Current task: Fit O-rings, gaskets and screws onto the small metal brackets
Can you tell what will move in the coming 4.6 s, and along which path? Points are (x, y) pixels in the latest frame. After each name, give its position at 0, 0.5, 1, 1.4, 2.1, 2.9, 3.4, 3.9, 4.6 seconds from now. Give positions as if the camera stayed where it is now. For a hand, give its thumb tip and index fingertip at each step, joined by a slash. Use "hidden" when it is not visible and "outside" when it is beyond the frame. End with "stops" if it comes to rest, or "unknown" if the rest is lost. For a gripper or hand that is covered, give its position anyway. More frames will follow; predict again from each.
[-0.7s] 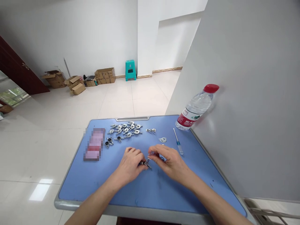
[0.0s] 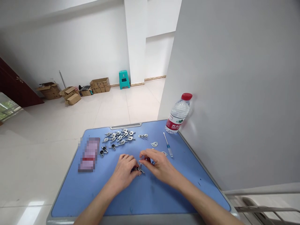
assembled metal bracket with cover plate: (139, 169) (130, 153) (128, 148) (129, 148) (132, 147) (132, 147) (130, 144) (124, 143) (122, 145)
metal bracket with black round socket: (113, 146) (113, 146) (113, 146) (113, 146) (112, 147) (129, 166) (131, 167) stops
small screwdriver with clear blue handle: (150, 161) (163, 134) (166, 134) (165, 134) (163, 135) (161, 136) (160, 136) (159, 137) (159, 142)
left hand: (140, 171)/(137, 171) (130, 154)/(132, 151) (127, 149)/(129, 145) (126, 152)/(131, 147) (111, 148)/(114, 143) (132, 167)/(131, 165) (129, 149)/(134, 152) (120, 149)/(126, 153) (132, 170)/(130, 168)
right hand: (141, 158)/(141, 162) (164, 131)/(165, 132) (168, 129)/(168, 130) (167, 130)/(168, 130) (165, 131)/(166, 131) (162, 132)/(164, 132) (161, 133)/(163, 133) (160, 134)/(161, 134) (159, 136)/(158, 135)

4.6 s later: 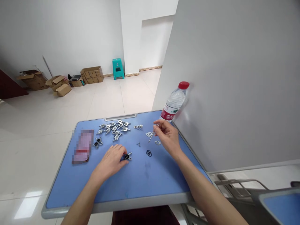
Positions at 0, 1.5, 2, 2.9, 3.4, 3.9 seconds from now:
metal bracket with black round socket: (127, 157) (131, 160) (131, 160) (132, 161) (130, 159) (134, 160)
small screwdriver with clear blue handle: (154, 131) hidden (147, 134) hidden hidden (142, 152)
small metal lever with round base: (138, 127) (139, 127) (141, 127) (133, 159) stops
left hand: (127, 160)/(125, 158) (126, 160)/(128, 161) (126, 160)/(128, 162) (130, 159)/(129, 160) stops
right hand: (154, 126)/(153, 125) (140, 125)/(143, 126) (142, 126)/(143, 126) (137, 156)/(137, 160) (135, 160)/(137, 162) (141, 151)/(138, 154)

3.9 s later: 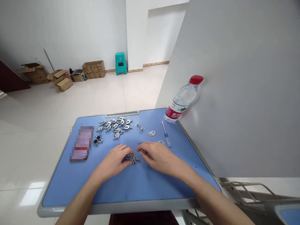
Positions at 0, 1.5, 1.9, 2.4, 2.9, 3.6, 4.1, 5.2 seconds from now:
black O-ring: (150, 152) (150, 152) (150, 152) (150, 151) (147, 145) (136, 158) (132, 157) (133, 159)
left hand: (130, 159)/(131, 159) (124, 157)/(130, 155) (125, 154)/(128, 154) (125, 153)/(127, 153) (125, 153)/(127, 153) (126, 155)/(129, 156) (127, 157)/(130, 159) (131, 161)/(132, 160)
right hand: (142, 151)/(139, 155) (159, 132)/(155, 132) (163, 138)/(161, 139) (153, 152)/(151, 151) (150, 144)/(150, 148) (141, 159)/(137, 165) (136, 156)/(133, 159) (145, 155)/(146, 163)

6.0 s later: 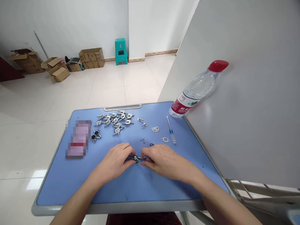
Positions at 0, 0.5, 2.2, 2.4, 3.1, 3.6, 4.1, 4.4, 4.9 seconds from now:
small screwdriver with clear blue handle: (145, 159) (145, 154) hidden hidden (145, 159) (145, 156) (160, 132) (163, 129) hidden
left hand: (132, 158)/(132, 159) (133, 159)/(133, 160) (133, 160)/(133, 159) (131, 161)/(133, 159) (132, 155)/(129, 160) (130, 156)/(128, 160) (121, 142)/(119, 147) (114, 137)/(114, 140) (118, 140)/(118, 144)
right hand: (143, 162)/(147, 163) (142, 154)/(146, 159) unknown

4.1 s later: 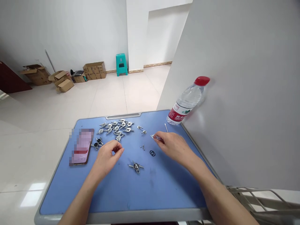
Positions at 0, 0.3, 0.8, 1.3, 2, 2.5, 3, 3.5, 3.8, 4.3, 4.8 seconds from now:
small screwdriver with clear blue handle: (159, 139) (161, 136) hidden hidden (148, 161) (148, 158) (149, 154) (145, 158) (145, 160) (145, 162) (146, 165)
oval silver gasket plate: (153, 136) (153, 136) (155, 135) (155, 137) (134, 160) (134, 159) (133, 156) (133, 160) (133, 164) (135, 167) (136, 166)
left hand: (122, 149)/(120, 154) (115, 144)/(116, 147) (119, 146)/(119, 151) (120, 147)/(121, 151) (135, 155)/(133, 162) (135, 158)/(129, 160) (131, 157)/(130, 160) (127, 154)/(129, 155) (129, 160)/(131, 159) (132, 168)/(132, 164) (135, 170)/(132, 161)
right hand: (158, 139)/(155, 142) (159, 135)/(156, 137) (159, 136)/(155, 134) (156, 139)/(156, 138) (140, 156)/(133, 163) (139, 157)/(129, 158) (138, 155)/(138, 159) (140, 157)/(135, 161) (144, 159)/(138, 166) (146, 163)/(140, 166) (145, 168)/(145, 168)

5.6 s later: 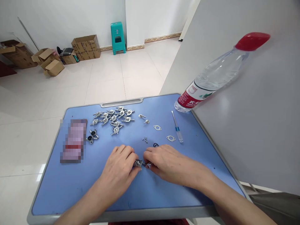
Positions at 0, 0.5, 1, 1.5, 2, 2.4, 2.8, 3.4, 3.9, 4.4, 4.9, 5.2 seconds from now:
small screwdriver with clear blue handle: (149, 165) (149, 166) (153, 165) (151, 166) (151, 165) (150, 166) (151, 165) hidden hidden (153, 150) (149, 169) (148, 178)
tiny metal screw: (146, 138) (146, 138) (146, 138) (146, 138) (146, 138) (146, 138) (146, 138) (146, 138) (146, 138) (144, 149) (141, 163) hidden
left hand: (138, 163)/(137, 163) (136, 162)/(138, 165) (136, 164)/(138, 165) (136, 164)/(138, 166) (136, 165)/(138, 165) (136, 165)/(138, 166) (136, 166)/(138, 166) (135, 165)/(137, 165) (135, 163)/(137, 165) (136, 164)/(136, 167) (138, 166)/(135, 168) (138, 166)/(134, 170)
right hand: (153, 162)/(154, 168) (156, 162)/(156, 170) (155, 161)/(153, 166) (156, 162)/(155, 171) (154, 163)/(155, 171) (153, 163)/(154, 171) (154, 161)/(153, 169) (153, 135)/(145, 135) (153, 137)/(146, 139) (154, 147)/(147, 150) (154, 161)/(150, 170) (154, 164)/(148, 174)

